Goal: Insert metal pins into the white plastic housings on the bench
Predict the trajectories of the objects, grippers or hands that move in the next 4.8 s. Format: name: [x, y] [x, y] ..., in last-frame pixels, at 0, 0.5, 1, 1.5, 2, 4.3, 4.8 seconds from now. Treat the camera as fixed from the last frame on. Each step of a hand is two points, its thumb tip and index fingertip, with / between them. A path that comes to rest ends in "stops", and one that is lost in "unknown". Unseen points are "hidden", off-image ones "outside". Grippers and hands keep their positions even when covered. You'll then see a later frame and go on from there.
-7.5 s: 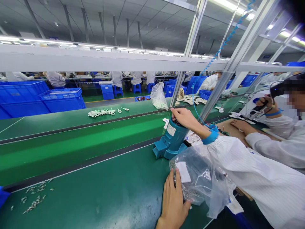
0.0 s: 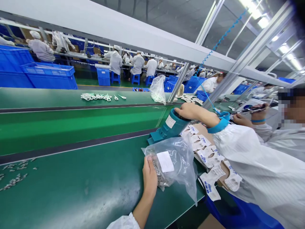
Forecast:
clear bag of metal pins: [171, 163] [177, 167] [184, 175] [185, 175] [180, 172] stops
left hand: [150, 157]/[155, 157] [158, 161]/[159, 158] [163, 164]/[164, 162] [163, 165]/[161, 157] [167, 136]/[170, 129] [167, 137]/[163, 125] [166, 137]/[164, 127]
right hand: [175, 110]/[181, 115] [175, 104]/[181, 110] [177, 95]/[174, 109] [179, 98]/[174, 107] [178, 104]/[176, 109] unknown

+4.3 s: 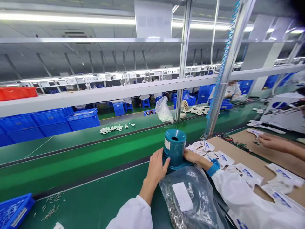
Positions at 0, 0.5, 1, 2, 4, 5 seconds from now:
clear bag of metal pins: [190, 200] [190, 200] [190, 200] [190, 200] [198, 208] [197, 207]
left hand: [168, 160]/[163, 148] [169, 160]/[165, 149] [168, 161]/[165, 150] [157, 170]/[153, 161] [183, 195]/[180, 179] [179, 191]/[179, 179]

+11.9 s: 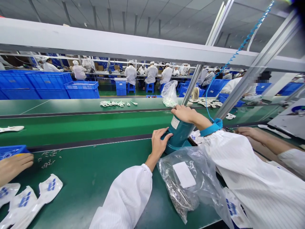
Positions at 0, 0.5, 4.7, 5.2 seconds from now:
left hand: [172, 134]/[170, 128] [172, 134]/[170, 128] [162, 135]/[166, 133] [162, 136]/[165, 134]

